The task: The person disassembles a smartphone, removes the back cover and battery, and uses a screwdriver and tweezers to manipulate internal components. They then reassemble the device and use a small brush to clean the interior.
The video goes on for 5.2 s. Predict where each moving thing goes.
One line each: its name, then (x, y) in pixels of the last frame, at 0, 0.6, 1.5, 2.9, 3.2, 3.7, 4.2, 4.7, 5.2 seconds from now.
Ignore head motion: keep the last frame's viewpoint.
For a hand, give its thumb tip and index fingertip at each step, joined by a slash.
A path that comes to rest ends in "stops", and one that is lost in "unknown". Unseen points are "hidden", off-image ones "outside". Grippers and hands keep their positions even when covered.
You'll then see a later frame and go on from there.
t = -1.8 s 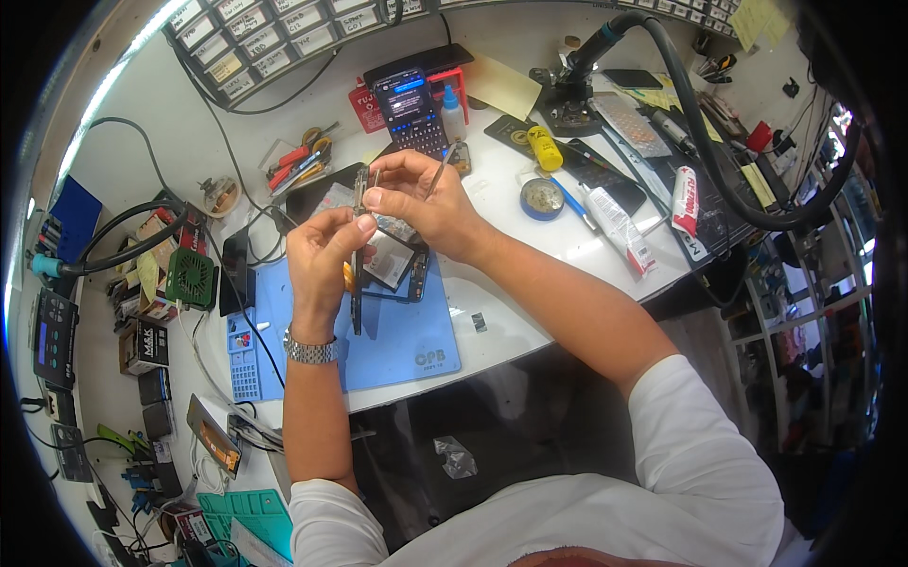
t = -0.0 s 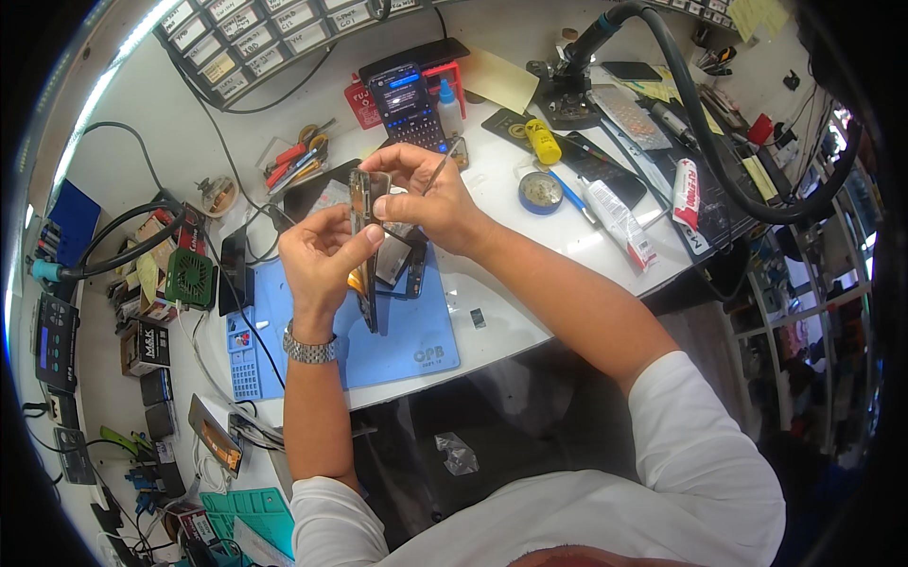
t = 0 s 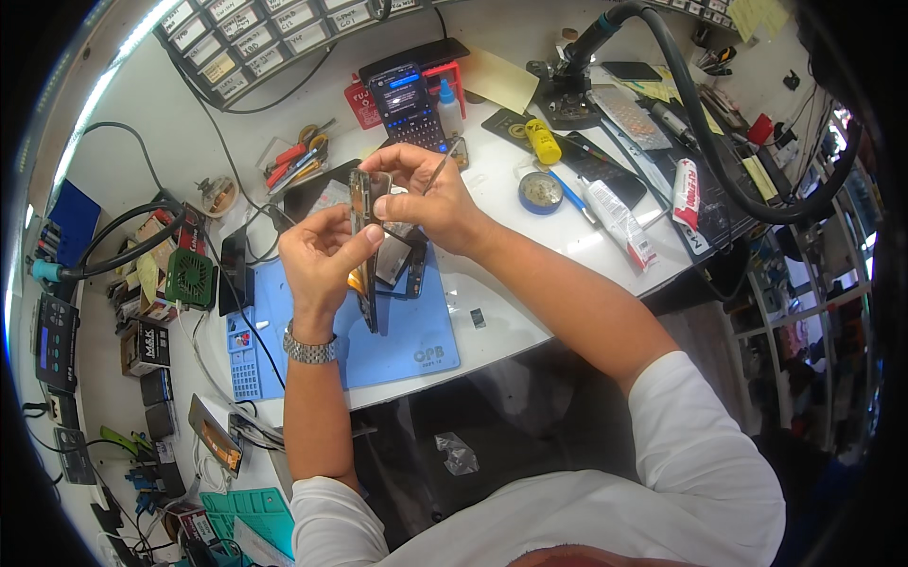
silver and black phone midframe: (360, 241) (359, 235) (355, 229) (254, 227) (270, 215) (314, 213) (332, 213) (337, 210) (379, 214)
phone display panel with orange flex cable: (376, 220) (377, 211) (373, 218) (353, 199) (386, 212) (425, 242) (465, 273) (467, 271) (468, 236)
thin metal pry tool: (441, 164) (441, 158) (438, 156) (375, 164) (391, 196) (425, 259) (463, 330) (470, 324) hidden
left hand: (374, 228)/(362, 208) (369, 220)/(360, 200) (364, 218)/(355, 198) (216, 221)/(241, 192) (223, 212)/(270, 174) (255, 211)/(313, 167) (251, 217)/(334, 163) (268, 228)/(349, 164) (343, 195)/(395, 176)
right hand: (376, 207)/(363, 174) (375, 199)/(360, 167) (377, 200)/(359, 168) (339, 208)/(364, 139) (349, 249)/(407, 142) (375, 302)/(430, 203) (403, 304)/(451, 228) (414, 296)/(469, 231) (437, 266)/(492, 188)

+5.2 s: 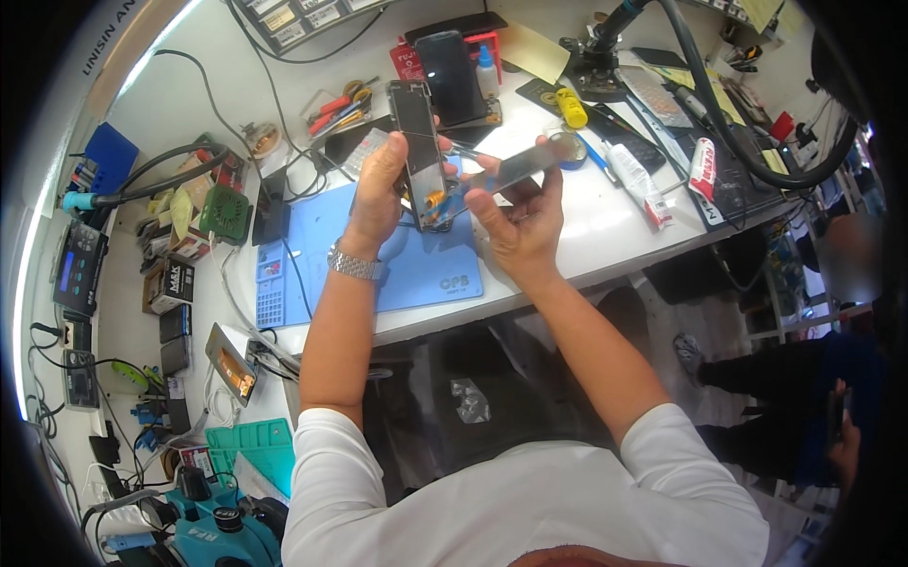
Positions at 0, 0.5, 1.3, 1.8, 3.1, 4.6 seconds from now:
silver and black phone midframe: (420, 153) (406, 149) (353, 145) (352, 145) (359, 140) (496, 56)
phone display panel with orange flex cable: (499, 177) (431, 188) hidden hidden (355, 171) (334, 151)
thin metal pry tool: hidden hidden (464, 168) (467, 138) (424, 148) (480, 120)
left hand: (391, 131)/(436, 124) (402, 124)/(408, 127) (301, 145)/(354, 101) (301, 146)/(349, 104) (309, 139)/(366, 110) (349, 147)/(352, 116)
right hand: (470, 198)/(523, 140) (419, 186)/(422, 157) (425, 157)/(424, 145) (439, 145)/(449, 124) (421, 188)/(415, 168) (498, 98)/(502, 99)

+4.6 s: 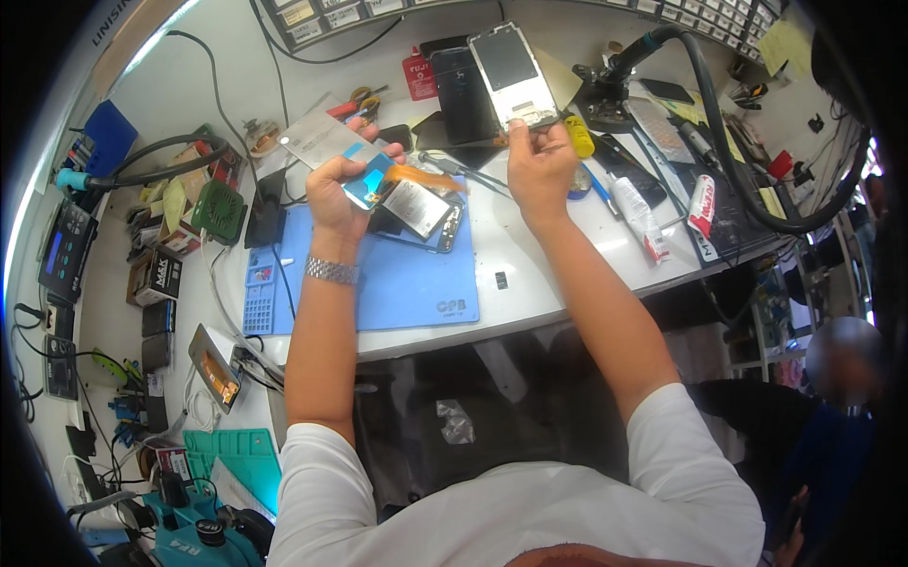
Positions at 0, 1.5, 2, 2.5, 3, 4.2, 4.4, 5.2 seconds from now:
silver and black phone midframe: (512, 78) (321, 141) (397, 157) (407, 175) (324, 153) (354, 154) stops
phone display panel with orange flex cable: (338, 159) hidden hidden (334, 159) (352, 231) hidden hidden hidden
thin metal pry tool: (490, 142) (471, 148) hidden hidden hidden hidden hidden hidden
blue-handled scraper knife: (602, 191) (602, 191) (602, 191) (602, 191) (602, 191) (602, 191) (599, 188) (590, 175)
left hand: (354, 157)/(360, 124) (262, 148)/(313, 101) (332, 135)/(408, 111) (338, 139)/(428, 126) (260, 150)/(320, 104) (296, 145)/(353, 109) stops
right hand: (510, 121)/(513, 122) (468, 159)/(490, 147) (488, 161)/(494, 142) (434, 202)/(417, 186) (440, 153)/(475, 124) (456, 117)/(508, 90) (513, 129)/(538, 106) (610, 191)/(612, 176)

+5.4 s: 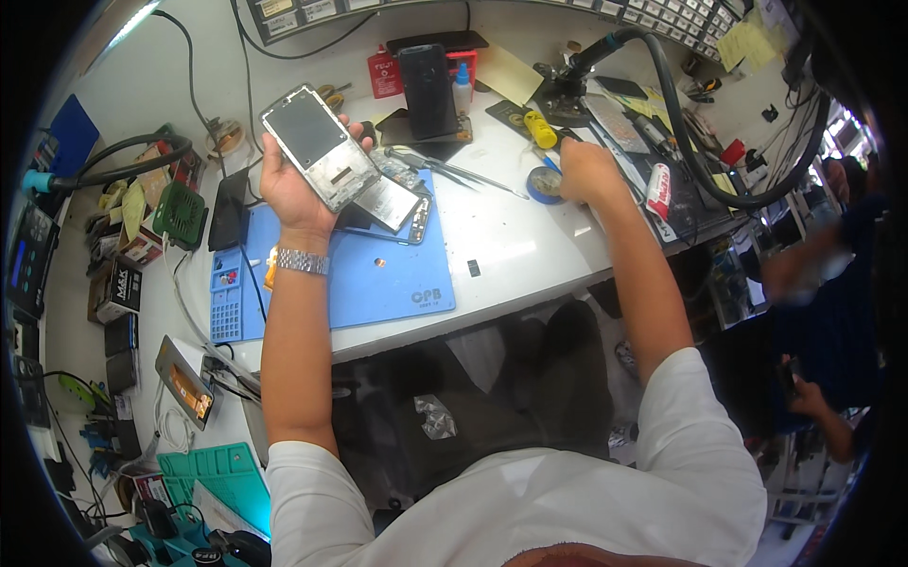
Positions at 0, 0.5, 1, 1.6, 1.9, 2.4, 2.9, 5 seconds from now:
silver and black phone midframe: (319, 147) (322, 147) (326, 147) (328, 146) (328, 149) (331, 155) (335, 158) hidden
blue-handled scraper knife: (552, 164) (552, 100) (427, 90) (427, 87) (474, 84) (457, 98) (416, 108) (418, 125)
left hand: (262, 139)/(321, 103) (266, 136)/(327, 103) (270, 135)/(330, 104) (270, 135)/(332, 106) (273, 135)/(333, 106) (279, 136)/(336, 109) (284, 136)/(341, 115) unknown
right hand: (567, 184)/(571, 160) (543, 111)/(553, 107) (403, 113)/(458, 90) (405, 101)/(458, 87) (455, 76)/(465, 85) (441, 107)/(449, 115) (396, 122)/(409, 122) (394, 141)/(401, 129)

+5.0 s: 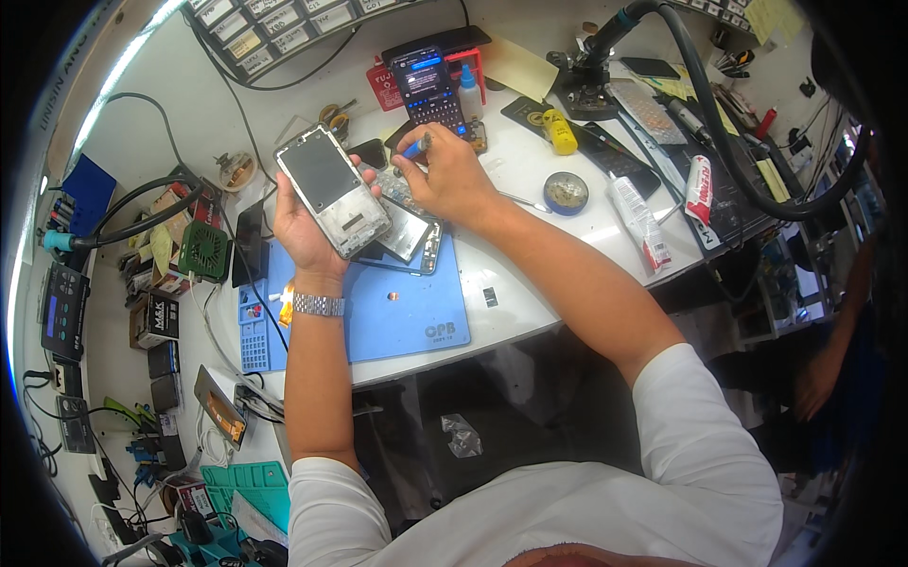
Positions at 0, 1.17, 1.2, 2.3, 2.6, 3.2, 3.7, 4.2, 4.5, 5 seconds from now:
blue-handled scraper knife: (414, 147) (413, 154) (413, 154) (413, 151) (413, 151) (412, 152) (412, 152) (414, 149) (415, 148) (436, 134)
right hand: (398, 163)/(404, 149) (397, 169)/(402, 155) (396, 169)/(401, 155) (396, 165)/(401, 152) (397, 166)/(402, 152) (397, 166)/(402, 153) (396, 167)/(401, 153) (400, 163)/(403, 150) (400, 163)/(402, 150) (397, 130)/(411, 123)

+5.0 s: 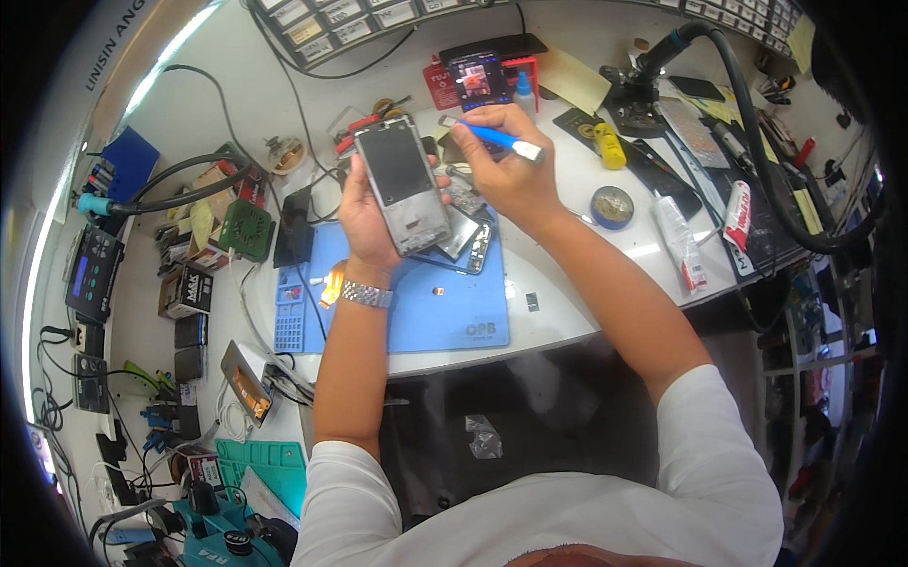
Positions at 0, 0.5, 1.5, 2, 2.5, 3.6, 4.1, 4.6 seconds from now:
silver and black phone midframe: (403, 186) (424, 192) (424, 192) (440, 203) (437, 201) (447, 200) (405, 187) (395, 182)
blue-handled scraper knife: (494, 137) (499, 138) (498, 131) (469, 166) (479, 159) (486, 138) (448, 205) (449, 214)
left hand: (350, 158)/(411, 139) (379, 161)/(444, 150) (376, 163)/(440, 154) (409, 165)/(458, 172) (397, 161)/(457, 166) (406, 162)/(446, 141) (367, 160)/(410, 136) (352, 158)/(401, 135)
right hand: (456, 130)/(470, 125) (462, 132)/(458, 122) (479, 122)/(474, 110) (471, 140)/(473, 132) (468, 137)/(473, 131) (449, 135)/(448, 128) (419, 219)/(412, 211) (420, 234)/(417, 235)

